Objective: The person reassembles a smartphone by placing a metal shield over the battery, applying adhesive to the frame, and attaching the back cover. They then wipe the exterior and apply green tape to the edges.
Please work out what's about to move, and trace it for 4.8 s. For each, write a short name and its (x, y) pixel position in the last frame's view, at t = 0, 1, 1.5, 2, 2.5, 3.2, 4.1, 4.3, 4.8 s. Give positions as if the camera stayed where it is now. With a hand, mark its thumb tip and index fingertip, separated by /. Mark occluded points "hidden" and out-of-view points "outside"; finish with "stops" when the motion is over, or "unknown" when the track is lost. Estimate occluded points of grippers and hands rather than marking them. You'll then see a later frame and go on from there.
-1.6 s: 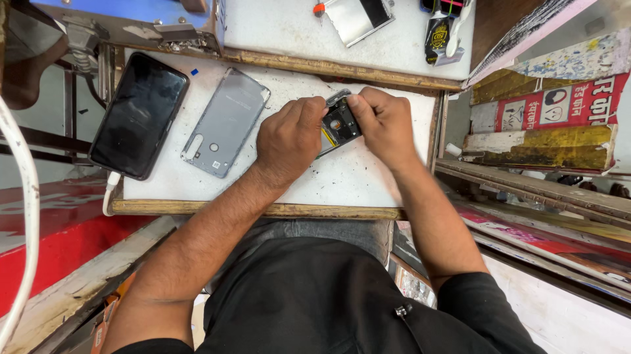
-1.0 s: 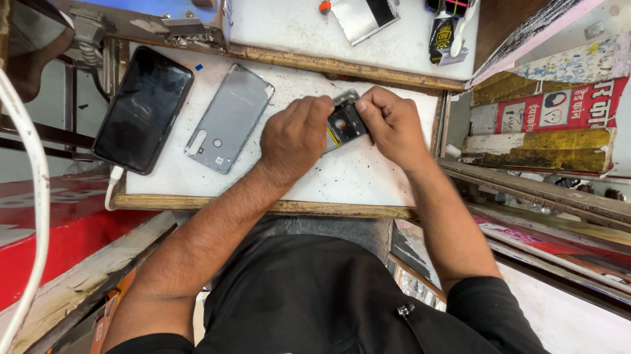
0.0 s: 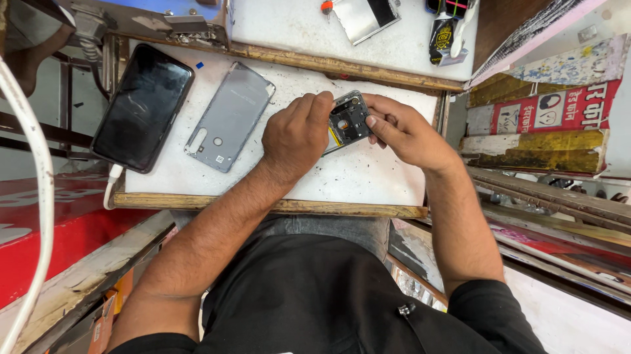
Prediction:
opened smartphone with exposed battery: (331, 130) (332, 131) (332, 131) (329, 129) (330, 130) (341, 131) (342, 139) stops
left hand: (330, 104)/(325, 99) (332, 104)/(327, 101) (329, 100)/(323, 100) (327, 102)/(321, 99) (329, 103)/(323, 102) (332, 109)/(332, 104) (335, 116)/(339, 109) stops
right hand: (367, 121)/(353, 104) (364, 103)/(363, 107) (370, 129)/(357, 97) (402, 71)/(397, 67) (355, 89)/(348, 89) (368, 68)/(359, 89) (365, 98)/(359, 107) (371, 112)/(366, 96) (368, 108)/(358, 104)

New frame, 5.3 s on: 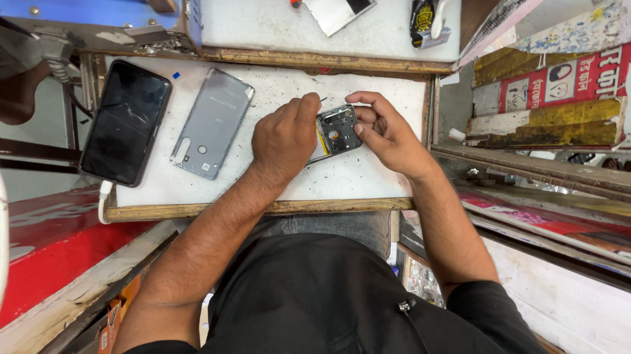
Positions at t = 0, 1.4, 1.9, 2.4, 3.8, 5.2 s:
opened smartphone with exposed battery: (320, 136) (311, 137) (307, 139) (303, 142) (315, 130) (309, 128)
left hand: (309, 108)/(311, 104) (255, 90)/(256, 86) (214, 94)/(201, 92) (284, 166)/(274, 117) (274, 138)/(277, 129) (255, 141)/(262, 127)
right hand: (355, 128)/(346, 100) (363, 96)/(360, 102) (351, 109)/(350, 100) (319, 155)/(320, 120) (327, 132)/(335, 111) (326, 127)/(333, 108)

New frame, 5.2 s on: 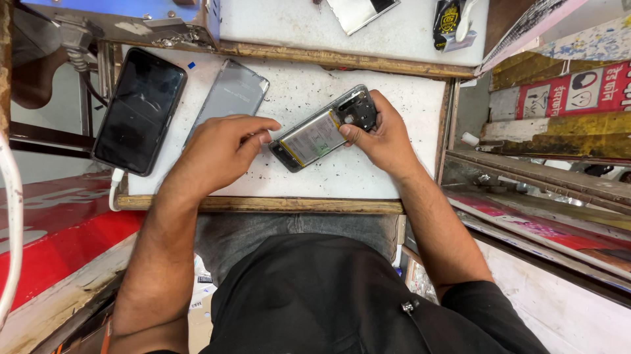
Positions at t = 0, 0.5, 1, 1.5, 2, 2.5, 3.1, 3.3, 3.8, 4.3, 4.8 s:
opened smartphone with exposed battery: (323, 129) (325, 129) (325, 129) (325, 132) (323, 133) (325, 133) (325, 135) (326, 135) (323, 133) (325, 136) (307, 138)
left hand: (268, 139)/(276, 125) (295, 131)/(274, 138) (270, 140)/(275, 133) (282, 136)/(277, 138) (279, 144)/(282, 138) (273, 151)/(282, 136) (271, 154)/(282, 137) (270, 152)/(279, 136) (248, 151)/(250, 145) (313, 180)/(309, 136) (269, 156)/(257, 118)
right hand: (341, 128)/(349, 109) (340, 129)/(349, 110) (340, 128)/(348, 109) (338, 131)/(347, 110) (336, 135)/(346, 113) (337, 135)/(345, 113) (337, 135)/(345, 113) (337, 135)/(346, 114) (337, 134)/(346, 112) (353, 127)/(346, 100) (387, 107)/(376, 124)

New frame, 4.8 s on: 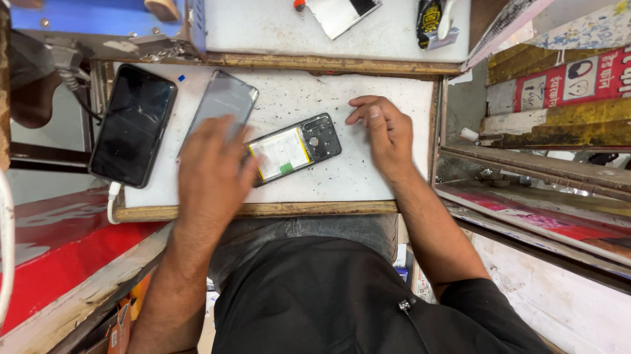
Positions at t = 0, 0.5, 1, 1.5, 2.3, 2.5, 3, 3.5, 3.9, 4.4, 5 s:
phone back cover: (224, 106) (239, 117) (293, 162) (342, 205) (301, 210) (301, 218) (253, 131) (225, 127) (238, 115) (209, 113) (214, 100)
black and yellow glue tube: (429, 20) (429, 20) (429, 20) (429, 20) (429, 20) (429, 20) (429, 20) (429, 20) (429, 20) (429, 20) (309, 148)
small black glue cap: (423, 43) (423, 43) (423, 43) (423, 43) (423, 43) (423, 43) (423, 43) (423, 43) (423, 43) (423, 43) (372, 110)
left hand: (260, 162)/(245, 125) (222, 145)/(221, 120) (278, 219)/(264, 155) (258, 182)/(232, 125) (321, 232)/(292, 177) (318, 236)/(279, 169) (280, 176)/(245, 132) (253, 171)/(229, 128) (253, 161)/(224, 121) (232, 146)/(206, 126) (313, 195)/(293, 150)
right hand: (374, 107)/(364, 125) (349, 115)/(348, 106) (345, 137)/(334, 143) (338, 159)/(334, 173) (329, 168)/(313, 179) (303, 182)/(296, 198) (344, 144)/(347, 125) (305, 185)/(299, 161) (314, 172)/(307, 153) (419, 63)/(438, 26) (320, 182)/(328, 162)

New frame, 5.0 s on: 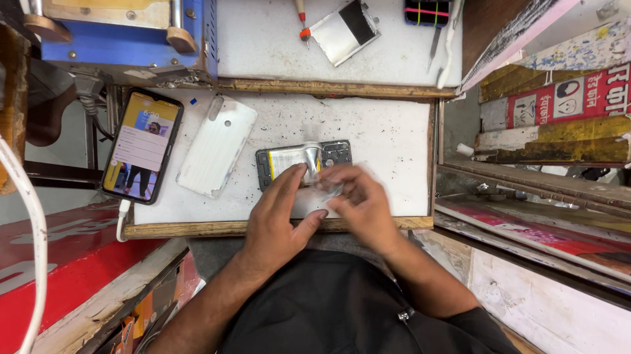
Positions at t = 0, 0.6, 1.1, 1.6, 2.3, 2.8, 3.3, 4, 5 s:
black and yellow glue tube: (314, 167) (285, 187) (220, 186) (245, 154) hidden hidden (290, 111) stops
small black glue cap: (373, 132) (327, 194) (366, 150) (391, 141) (379, 147) (382, 147) (381, 139) (379, 127) (379, 127)
silver metal shield plate: (344, 32) (344, 32) (344, 32) (344, 32) (348, 32) (356, 30) (292, 176) (297, 166) (298, 166)
left hand: (318, 213)/(300, 170) (272, 190)/(264, 174) (201, 165)/(209, 155) (228, 146)/(229, 130) (327, 55)/(327, 39) (336, 39)/(335, 31) (267, 163)/(270, 155) (280, 175)/(269, 144) (288, 195)/(273, 147)
right hand: (325, 201)/(333, 181) (312, 201)/(316, 185) (354, 154)/(357, 145) (374, 126)/(376, 112) (361, 134)/(358, 126) (364, 135)/(361, 127) (359, 140)/(354, 130) (335, 168)/(331, 149) (323, 189)/(321, 142)

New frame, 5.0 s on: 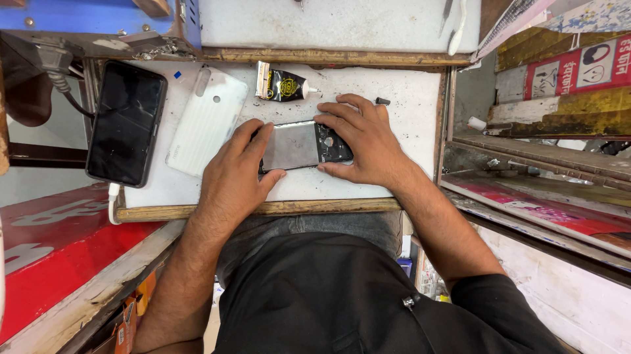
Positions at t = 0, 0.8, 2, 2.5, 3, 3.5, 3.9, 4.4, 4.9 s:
opened smartphone with exposed battery: (305, 145) (303, 141) (303, 139) (301, 132) stops
silver metal shield plate: (294, 146) (292, 145) (290, 145) (298, 149) (306, 158) (318, 164) (313, 163) (272, 147) (271, 142)
left hand: (283, 176)/(266, 125) (284, 178)/(278, 143) (284, 178)/(279, 145) (290, 181)/(284, 131) (297, 193)/(288, 132) (312, 199)/(308, 149) (302, 197)/(300, 151) (267, 186)/(258, 143) (268, 178)/(264, 140)
right hand: (321, 170)/(319, 118) (322, 172)/(319, 120) (336, 137)/(325, 117) (333, 145)/(332, 136) (340, 140)/(344, 142) (343, 143)/(350, 142) (345, 142)/(349, 139) (393, 89)/(393, 86) (365, 108)/(356, 107)

